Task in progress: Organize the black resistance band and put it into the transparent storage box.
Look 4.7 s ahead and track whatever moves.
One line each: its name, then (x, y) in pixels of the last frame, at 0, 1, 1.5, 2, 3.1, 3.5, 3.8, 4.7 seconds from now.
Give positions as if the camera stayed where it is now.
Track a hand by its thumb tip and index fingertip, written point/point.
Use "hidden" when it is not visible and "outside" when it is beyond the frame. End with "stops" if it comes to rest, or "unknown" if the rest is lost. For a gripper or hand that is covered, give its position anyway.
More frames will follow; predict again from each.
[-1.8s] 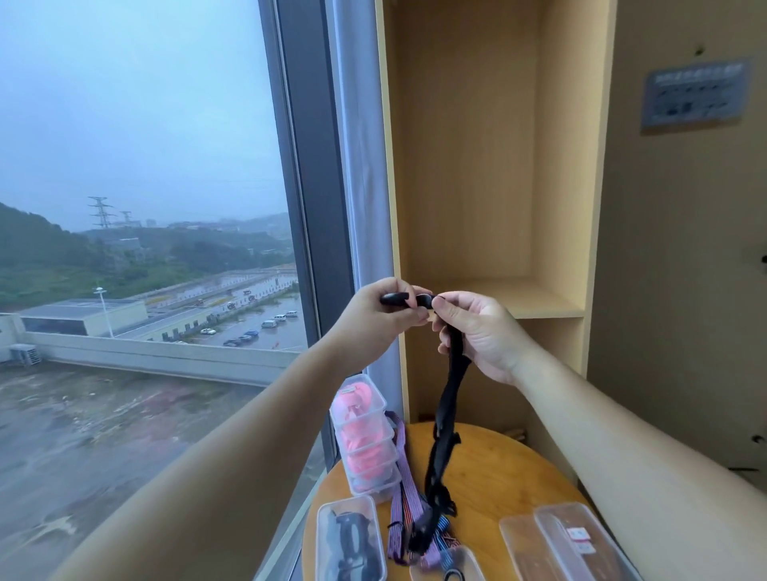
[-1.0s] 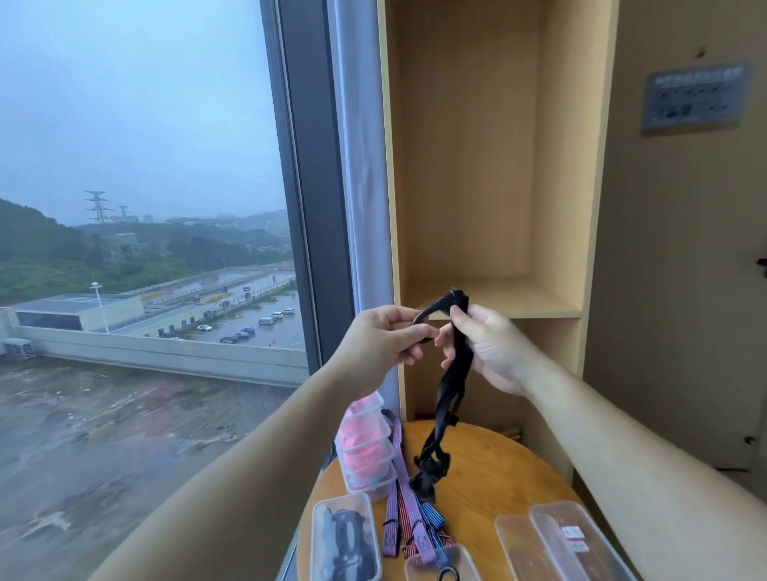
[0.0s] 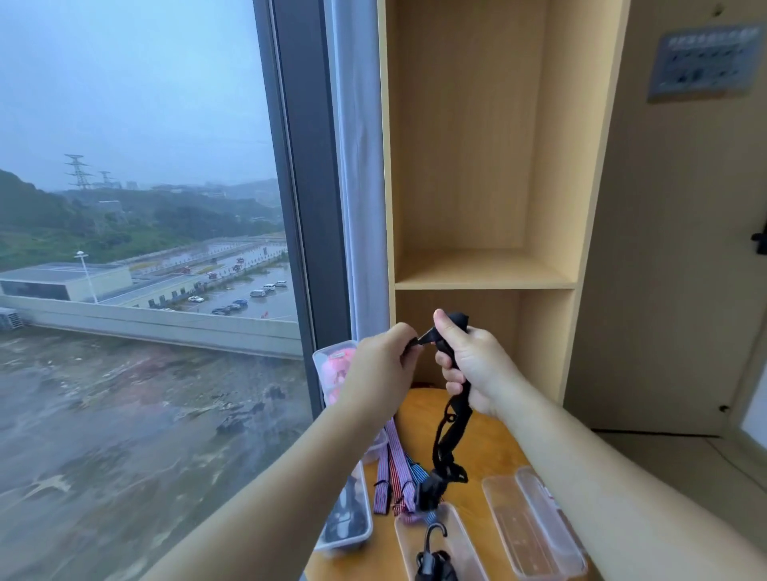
black resistance band with hooks: (457, 401) (483, 506) (480, 567) outside (491, 508) (489, 494) (483, 482) (488, 469)
left hand: (416, 346)/(410, 353) (424, 447)/(436, 451) (443, 519)/(419, 469) (429, 512)/(438, 518) (452, 487)/(462, 481) (458, 475)/(457, 478) (447, 466)/(438, 474) (451, 464)/(448, 455)
right hand: (434, 310)/(433, 338) (437, 408)/(445, 451) (454, 471)/(463, 523) (436, 484)/(451, 525) (461, 444)/(467, 459) (453, 439)/(457, 469) (460, 443)/(450, 459) (461, 438)/(451, 452)

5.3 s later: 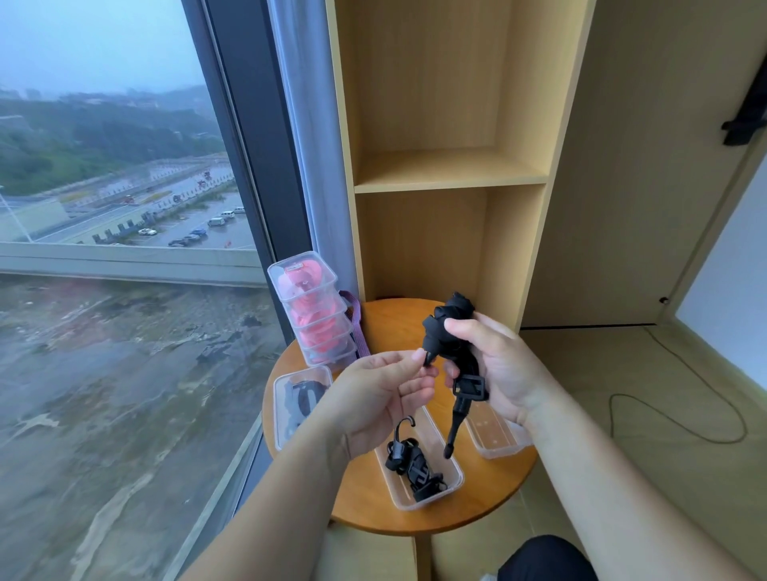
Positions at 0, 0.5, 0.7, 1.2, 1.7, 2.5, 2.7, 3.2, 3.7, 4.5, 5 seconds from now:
black resistance band with hooks: (454, 351) (452, 352) (448, 348) (451, 346) (424, 330) (417, 369) (414, 381) (410, 433) (402, 429) (406, 434) (406, 437)
left hand: (428, 355)/(435, 361) (400, 359)/(417, 346) (387, 358)/(402, 342) (441, 371)/(426, 357) (423, 368)/(410, 366) (419, 404)/(417, 403) (403, 407)/(406, 409) (388, 446)/(392, 441) (378, 433)/(387, 424) (393, 437)/(385, 403) (403, 449)/(388, 412)
right hand: (438, 322)/(430, 327) (424, 321)/(427, 337) (422, 327)/(415, 343) (433, 340)/(425, 341) (440, 356)/(445, 383) (425, 393)/(419, 410) (425, 410)/(413, 416) (411, 448)/(408, 403) (414, 426)/(397, 393) (417, 431)/(412, 397) (416, 446)/(408, 413)

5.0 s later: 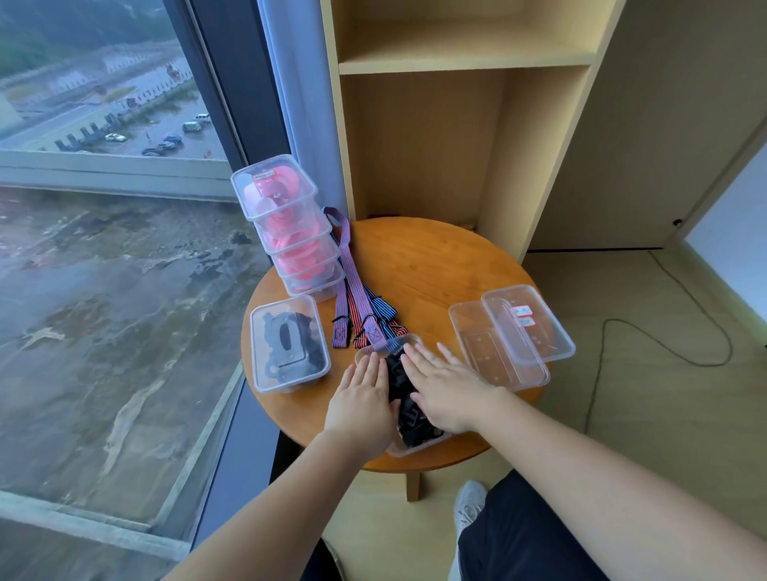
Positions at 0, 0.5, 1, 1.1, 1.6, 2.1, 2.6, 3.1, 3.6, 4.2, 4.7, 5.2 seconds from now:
black resistance band with hooks: (400, 375) (396, 371) (396, 371) (396, 371) (396, 371) (396, 371) (396, 371) (396, 371) (396, 371) (396, 371) (395, 377) (367, 328)
transparent storage box: (409, 401) (409, 401) (409, 401) (409, 401) (409, 401) (409, 401) (409, 401) (409, 401) (409, 401) (409, 401) (406, 397) (376, 347)
transparent lid with label: (527, 325) (527, 325) (522, 325) (522, 325) (519, 314) (529, 246) (412, 371) (403, 388) (408, 391) (405, 392) (406, 391) (377, 340)
left hand: (397, 389)/(382, 349) (462, 350)/(456, 313) (504, 332)/(499, 302) (503, 332)/(499, 302) (503, 323)/(499, 295) (472, 290)/(466, 266) (386, 372)/(384, 349) (374, 395)/(370, 367) (389, 397)/(372, 351) (385, 387)/(376, 354) (381, 402)/(371, 363) (336, 348)/(332, 323)
right hand: (412, 386)/(404, 349) (578, 317)/(566, 331) (576, 336)/(569, 339) (573, 335)/(565, 337) (570, 322)/(562, 322) (591, 250)/(575, 246) (462, 375)/(454, 339) (431, 390)/(418, 348) (422, 372)/(408, 339) (406, 365)/(406, 334) (415, 371)/(413, 338) (413, 321)/(398, 309)

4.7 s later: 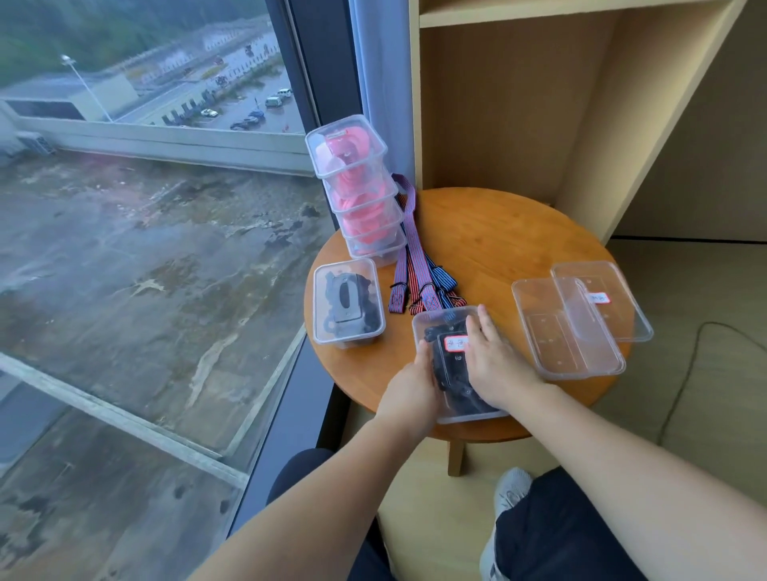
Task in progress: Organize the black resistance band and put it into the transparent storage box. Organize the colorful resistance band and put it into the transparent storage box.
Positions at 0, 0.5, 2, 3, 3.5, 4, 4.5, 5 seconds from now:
black resistance band with hooks: (448, 349) (424, 295) (336, 273) stops
transparent storage box: (458, 369) (431, 314) (333, 282) stops
transparent lid with label: (458, 364) (432, 309) (333, 276) stops
transparent storage box: (567, 328) (567, 328) (567, 328) (482, 360) (476, 355) stops
purple striped resistance band: (413, 248) (413, 248) (413, 248) (413, 248) (413, 248) (413, 244) (434, 224) (489, 197)
left hand: (431, 371)/(425, 332) (392, 310)/(390, 287) (377, 297)/(378, 272) (437, 371)/(444, 351) (422, 343)/(431, 326) (414, 334)/(430, 320) (423, 319)/(437, 305) (475, 208)/(481, 184)
right hand: (470, 345)/(471, 312) (473, 292)/(458, 280) (467, 289)/(460, 292) (471, 408)/(465, 407) (466, 310)/(469, 320) (417, 303)/(438, 295) (477, 277)/(483, 274) (541, 178)/(523, 156)

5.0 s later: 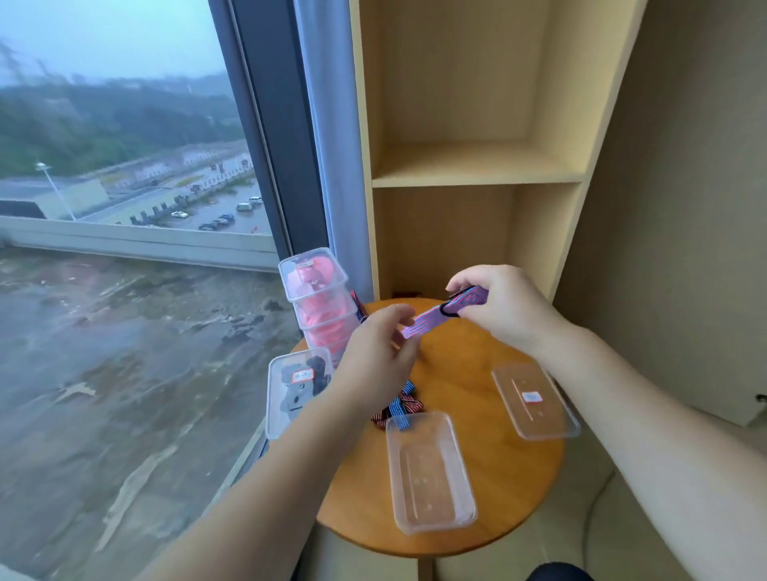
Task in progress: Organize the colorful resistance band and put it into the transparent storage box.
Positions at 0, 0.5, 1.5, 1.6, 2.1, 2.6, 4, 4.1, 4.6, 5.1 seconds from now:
purple striped resistance band: (429, 317) (424, 319) (461, 184) (459, 179) (501, 53) (508, 195) (436, 347) (434, 346) (473, 332) (486, 319)
left hand: (415, 333)/(419, 315) (425, 306)/(426, 308) (356, 43)/(362, 61) (345, 8)/(352, 24) outside (431, 93)/(438, 113) (421, 269)/(418, 271) (422, 272)/(418, 275) (438, 271)/(447, 246) (413, 272)/(415, 245)
right hand: (462, 311)/(447, 295) (425, 327)/(415, 296) (438, 141)/(435, 140) (444, 145)/(439, 142) outside (516, 140)/(505, 145) (438, 232)/(401, 261) (443, 230)/(399, 264) (451, 228)/(438, 258) (430, 266)/(427, 269)

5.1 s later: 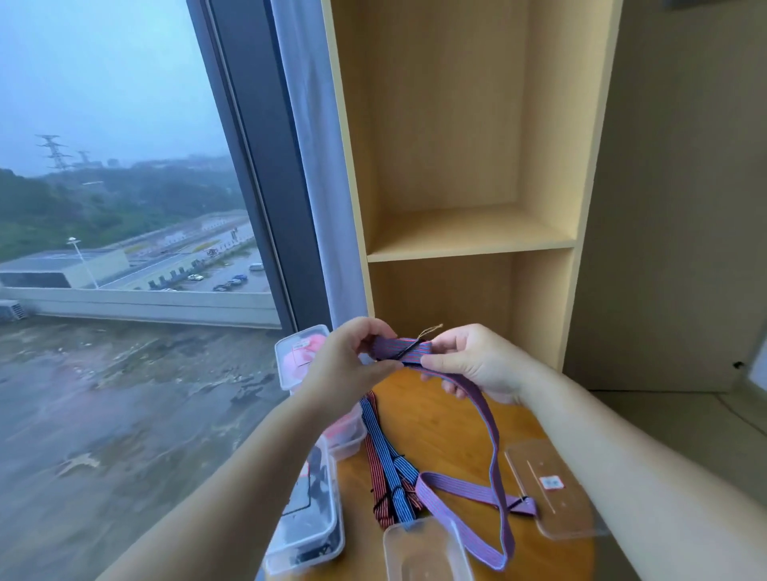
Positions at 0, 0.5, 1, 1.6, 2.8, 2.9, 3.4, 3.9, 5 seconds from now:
purple striped resistance band: (482, 413) (450, 465) (439, 494) (414, 478) (425, 451) (419, 443) (396, 418) (407, 437) (378, 399)
left hand: (400, 367)/(398, 342) (379, 401)/(383, 417) (368, 401)/(379, 421) (365, 379)/(381, 399) (370, 388)/(378, 404) (364, 379)/(375, 393) (355, 383)/(371, 383) (374, 388)/(378, 406) (353, 371)/(360, 369)
right hand: (417, 361)/(414, 363) (377, 399)/(383, 409) (394, 408)/(383, 422) (379, 434)/(377, 403) (386, 387)/(386, 394) (389, 391)/(366, 384) (378, 416)/(376, 401) (387, 393)/(382, 397) (367, 402)/(361, 388)

